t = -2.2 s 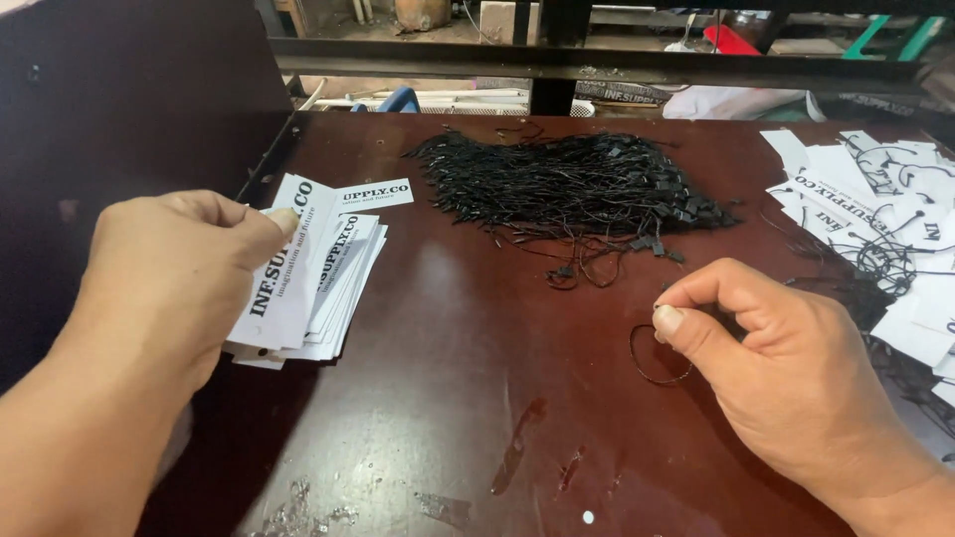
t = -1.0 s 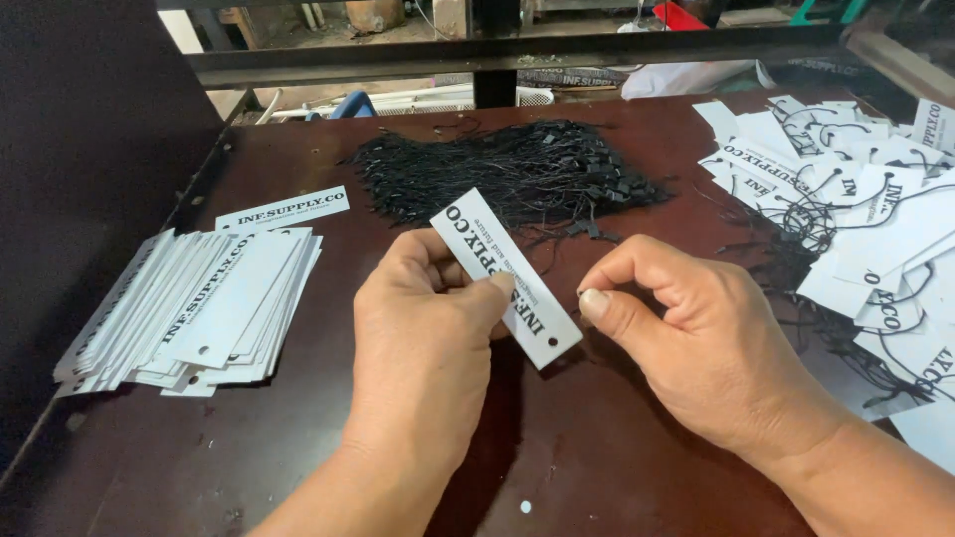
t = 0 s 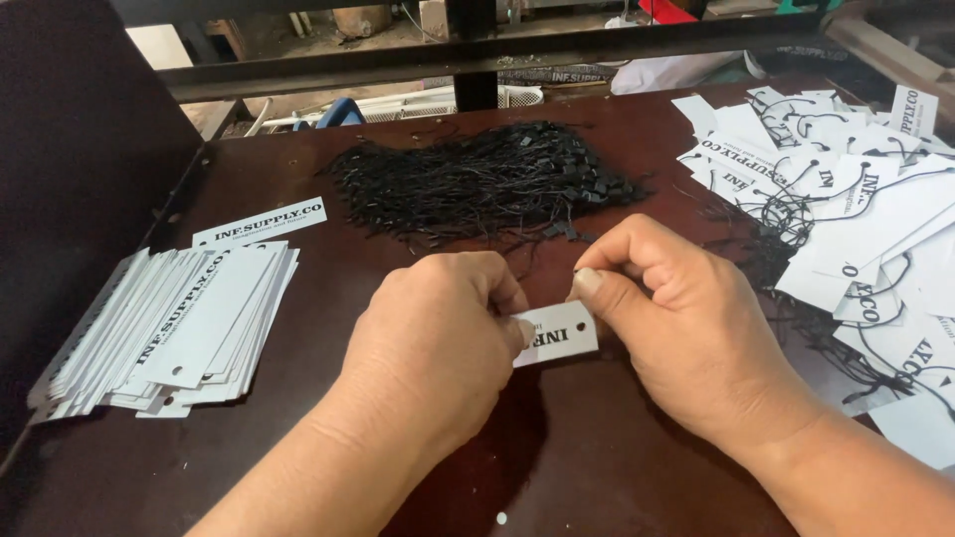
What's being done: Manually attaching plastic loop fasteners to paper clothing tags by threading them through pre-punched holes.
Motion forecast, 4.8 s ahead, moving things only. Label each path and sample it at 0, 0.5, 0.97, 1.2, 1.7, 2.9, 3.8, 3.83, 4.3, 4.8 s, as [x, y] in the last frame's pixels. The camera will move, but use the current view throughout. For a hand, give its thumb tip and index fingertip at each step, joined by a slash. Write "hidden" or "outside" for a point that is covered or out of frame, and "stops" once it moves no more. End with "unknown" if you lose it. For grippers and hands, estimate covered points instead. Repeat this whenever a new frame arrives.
white paper clothing tag: [534, 334] [560, 327] [565, 332] [565, 331] [556, 368] [602, 360] [602, 313] [602, 313] [596, 277] [604, 251]
black loop fastener string: [576, 272] [578, 273] [583, 260] [583, 261] [569, 276] [555, 278] [518, 236] [513, 236] [535, 235] [550, 219]
left hand: [520, 333]/[515, 334] [550, 335]/[585, 292] [552, 343]/[601, 269] [555, 347]/[598, 269] [544, 293]/[572, 300] [532, 268]/[529, 298] [450, 249]/[438, 250] [443, 243]/[438, 246] [459, 247]/[454, 258] [454, 235]/[439, 254]
right hand: [585, 281]/[586, 293] [587, 283]/[583, 288] [600, 268]/[590, 289] [594, 273]/[587, 291] [578, 288]/[576, 302] [573, 309]/[568, 328] [592, 273]/[616, 224] [592, 272]/[619, 217] [601, 280]/[608, 237] [613, 282]/[598, 246]

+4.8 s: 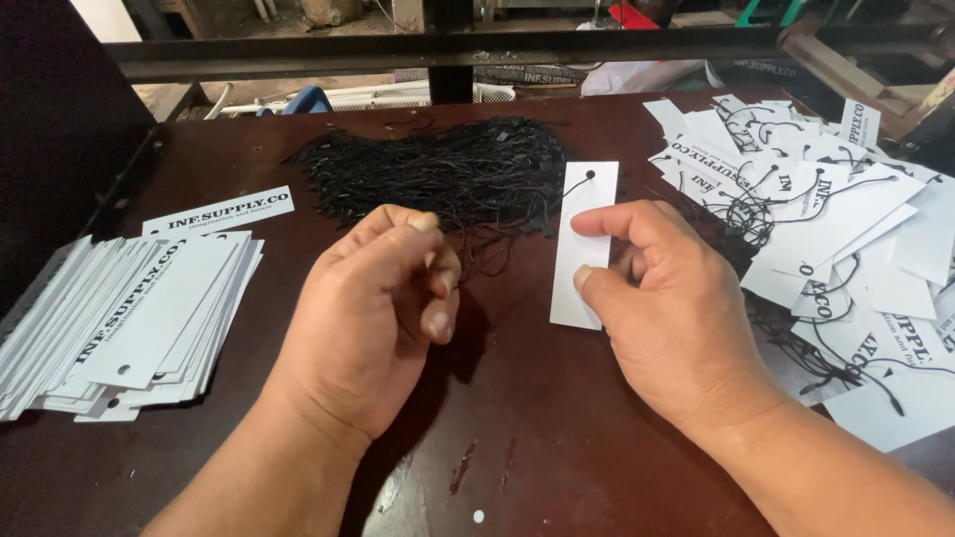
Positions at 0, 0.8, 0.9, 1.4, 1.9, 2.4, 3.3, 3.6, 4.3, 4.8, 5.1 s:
white paper clothing tag: [583, 246] [595, 230] [595, 230] [575, 257] [862, 179] [837, 219] stops
black loop fastener string: [530, 213] [561, 199] [564, 190] [558, 208] [844, 139] [805, 193] stops
black loop fastener string: hidden hidden hidden hidden hidden hidden [526, 231] [531, 227] [562, 225] [576, 241] [575, 244]
left hand: [433, 227]/[417, 246] [477, 281]/[479, 304] [460, 263]/[459, 255] [436, 249]/[410, 218] [432, 251]/[420, 228] [450, 263]/[464, 274] [455, 265]/[468, 281] [464, 271]/[471, 290] [499, 285]/[500, 279] [557, 243]/[546, 258] [551, 252]/[544, 262]
right hand: [590, 279]/[576, 242] [599, 268]/[582, 238] [601, 268]/[583, 240] [589, 305]/[562, 265] [885, 182]/[907, 124] [689, 233]/[665, 224] [554, 222]/[576, 242] [560, 213]/[590, 237] [603, 235]/[594, 233] [600, 255]/[590, 243] [600, 251]/[588, 242]

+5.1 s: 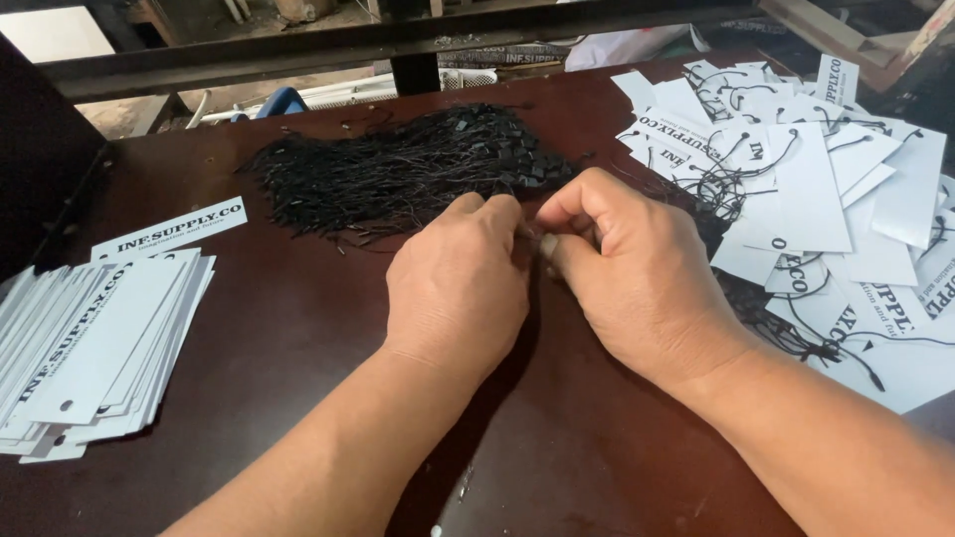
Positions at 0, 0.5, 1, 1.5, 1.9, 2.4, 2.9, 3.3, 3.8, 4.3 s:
black loop fastener string: [533, 236] [543, 214] [519, 229] [533, 189] [577, 190] [529, 234] [467, 325] [438, 292] [450, 287] [453, 293]
left hand: [511, 245]/[505, 256] [471, 212]/[469, 221] [497, 228]/[511, 237] [455, 208]/[470, 216] [400, 233]/[418, 223] [400, 273]/[417, 266] [430, 294]/[436, 283] [429, 284]/[426, 260] [343, 251]/[348, 252] [134, 298]/[140, 297]
right hand: [557, 241]/[544, 233] [604, 220]/[581, 212] [530, 250]/[526, 256] [603, 196]/[575, 212] [600, 195]/[569, 211] [543, 239]/[541, 263] [468, 278]/[437, 246] [440, 306]/[434, 302] [459, 290]/[466, 312] [470, 295]/[479, 314]

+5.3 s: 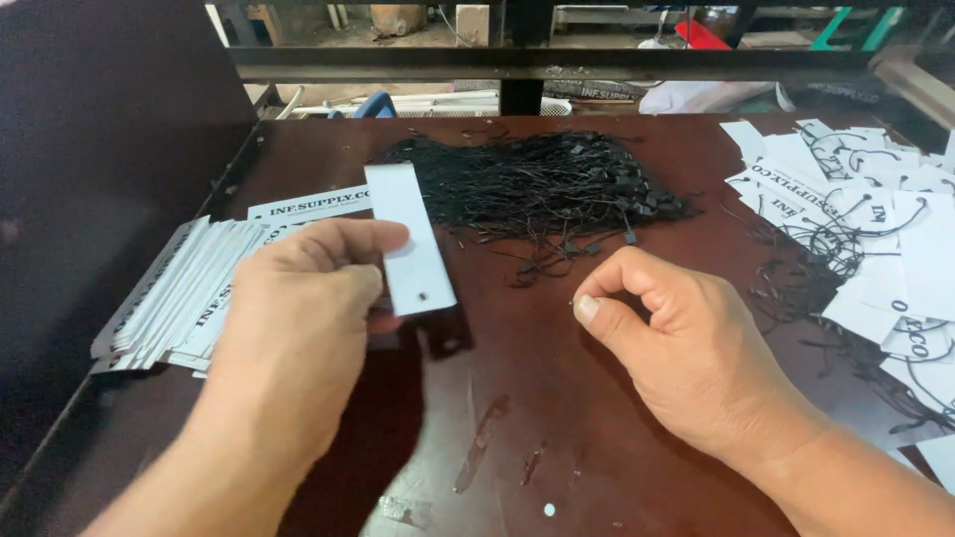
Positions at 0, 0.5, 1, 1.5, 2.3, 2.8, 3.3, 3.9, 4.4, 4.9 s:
white paper clothing tag: [409, 239] [543, 241] [568, 327] [601, 337] [603, 354] [618, 374] [651, 374] [635, 318] [630, 318] [638, 307]
black loop fastener string: [571, 303] [574, 300] [603, 265] [601, 266] [598, 271] [583, 289] [585, 282] [575, 259] stops
left hand: [371, 294]/[411, 243] [531, 244]/[491, 275] [556, 297]/[588, 293] [596, 320]/[631, 285] [601, 328]/[624, 288] [582, 298]/[591, 307] [581, 286]/[580, 317] [551, 272]/[556, 292] [512, 258]/[500, 271] [520, 251]/[503, 271]
right hand: [589, 304]/[595, 325] [589, 300]/[594, 323] [623, 273]/[618, 292] [624, 272]/[624, 291] [621, 275]/[615, 297] [602, 290]/[604, 311] [623, 285]/[591, 320] [639, 269]/[629, 283] [641, 271]/[627, 271] [653, 284]/[651, 222]

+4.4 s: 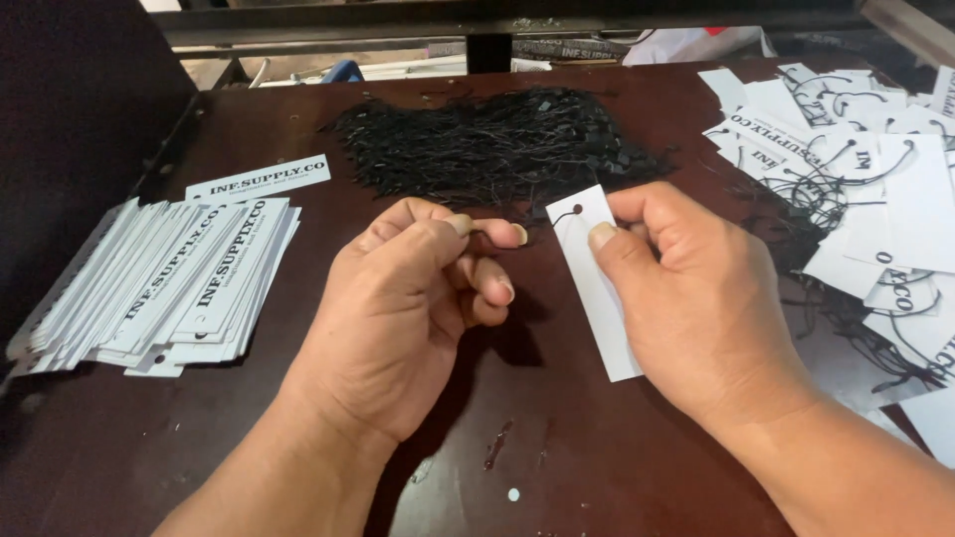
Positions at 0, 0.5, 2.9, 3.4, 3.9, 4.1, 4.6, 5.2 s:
white paper clothing tag: [598, 285] [611, 273] hidden outside stops
black loop fastener string: [537, 224] [549, 219] hidden [954, 123] stops
black loop fastener string: hidden hidden hidden [559, 215] [559, 215] [559, 215] [564, 245] [571, 248]
left hand: [463, 225]/[447, 240] [470, 217]/[451, 240] [509, 237]/[514, 227] [477, 231]/[492, 225] [491, 239]/[506, 241] [495, 241]/[509, 245] [492, 239]/[510, 241] [552, 269]/[545, 271]
right hand: [608, 233]/[595, 234] [621, 247]/[619, 179] unknown

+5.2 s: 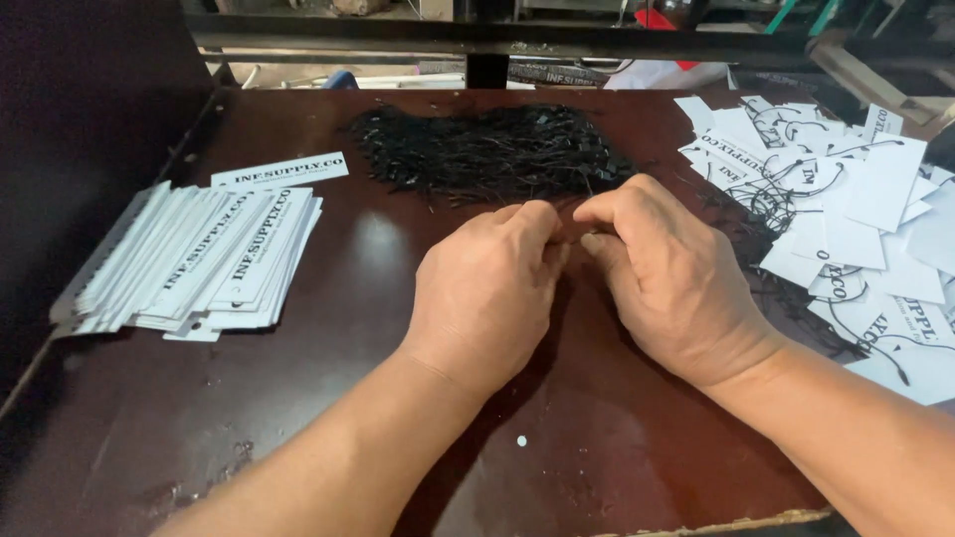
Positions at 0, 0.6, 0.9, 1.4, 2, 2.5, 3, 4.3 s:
black loop fastener string: [570, 231] [610, 203] [620, 199] [693, 184] [599, 203] [567, 212] [539, 220] [544, 219]
left hand: [552, 251]/[546, 253] [494, 223]/[500, 232] [482, 221]/[495, 232] [477, 226]/[494, 223] [546, 231]/[532, 167] [634, 289]/[548, 144] [522, 233]/[538, 225] [532, 221]/[513, 272]
right hand: [600, 229]/[589, 222] [682, 199]/[664, 190] [707, 194]/[691, 182] [740, 192]/[727, 175] [620, 220]/[602, 188] [548, 213]/[541, 181] [553, 223]/[551, 241] [551, 231]/[554, 248]

